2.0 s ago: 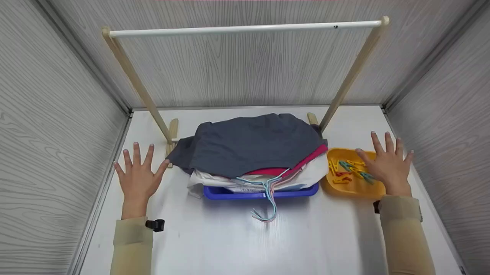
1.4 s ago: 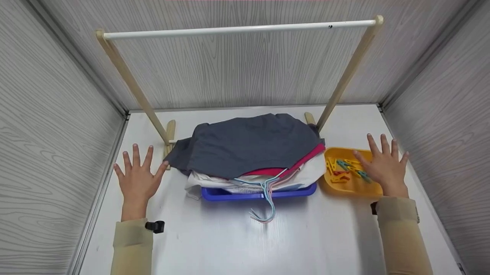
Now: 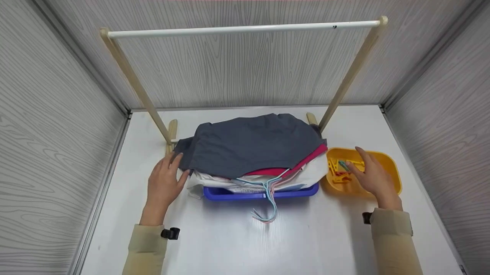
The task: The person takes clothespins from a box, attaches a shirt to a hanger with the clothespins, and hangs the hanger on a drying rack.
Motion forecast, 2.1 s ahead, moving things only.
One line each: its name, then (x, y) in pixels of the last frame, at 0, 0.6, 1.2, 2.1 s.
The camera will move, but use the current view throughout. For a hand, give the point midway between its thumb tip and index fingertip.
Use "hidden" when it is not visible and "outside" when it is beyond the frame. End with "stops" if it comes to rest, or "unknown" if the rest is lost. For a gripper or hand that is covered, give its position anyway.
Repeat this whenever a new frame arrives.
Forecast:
mint green wire hanger: (267, 183) (267, 182) (267, 178) (264, 150)
left hand: (182, 158) (205, 166) (205, 164) (203, 155)
right hand: (348, 152) (343, 159) (345, 164) (337, 158)

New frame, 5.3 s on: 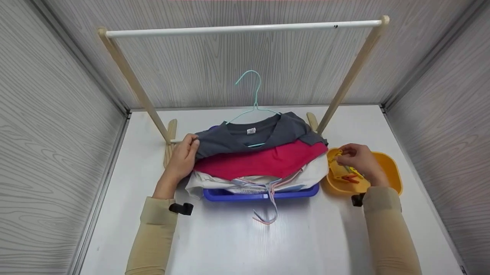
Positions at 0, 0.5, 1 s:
yellow clothespin: hidden (322, 143) (309, 137)

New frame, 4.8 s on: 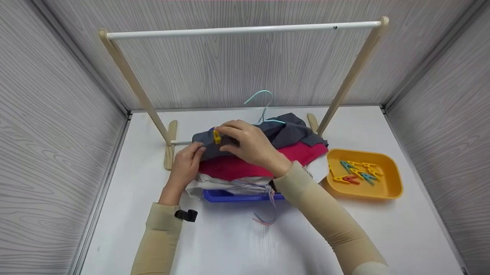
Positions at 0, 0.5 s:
dark gray T-shirt: (277, 135) (239, 139)
mint green wire hanger: (262, 119) (254, 113)
right hand: (215, 136) (238, 140)

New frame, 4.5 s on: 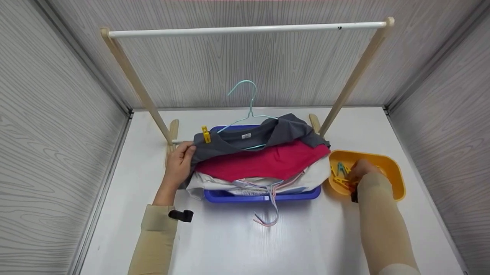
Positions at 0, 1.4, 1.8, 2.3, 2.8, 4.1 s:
mint green wire hanger: (251, 115) (251, 115) (249, 114) (249, 114) (251, 115) (257, 126)
yellow clothespin: hidden (348, 168) (344, 160) (339, 152) (329, 143) (305, 131)
right hand: (342, 171) (346, 163) (343, 154) (339, 145) (332, 137) (309, 126)

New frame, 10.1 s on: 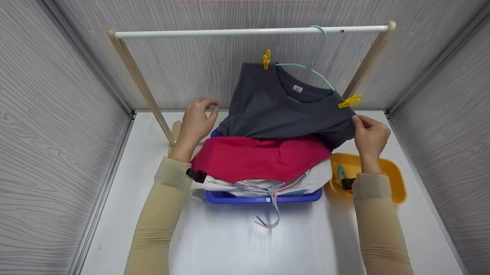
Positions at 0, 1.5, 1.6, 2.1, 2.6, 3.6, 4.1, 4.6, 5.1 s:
red T-shirt: (263, 157) (263, 157) (263, 157) (264, 157) (263, 152) (264, 145) (266, 138) (266, 139) (267, 144)
light blue wire hanger: (273, 189) (273, 189) (273, 189) (273, 186) (272, 171) (272, 136) (265, 122) stops

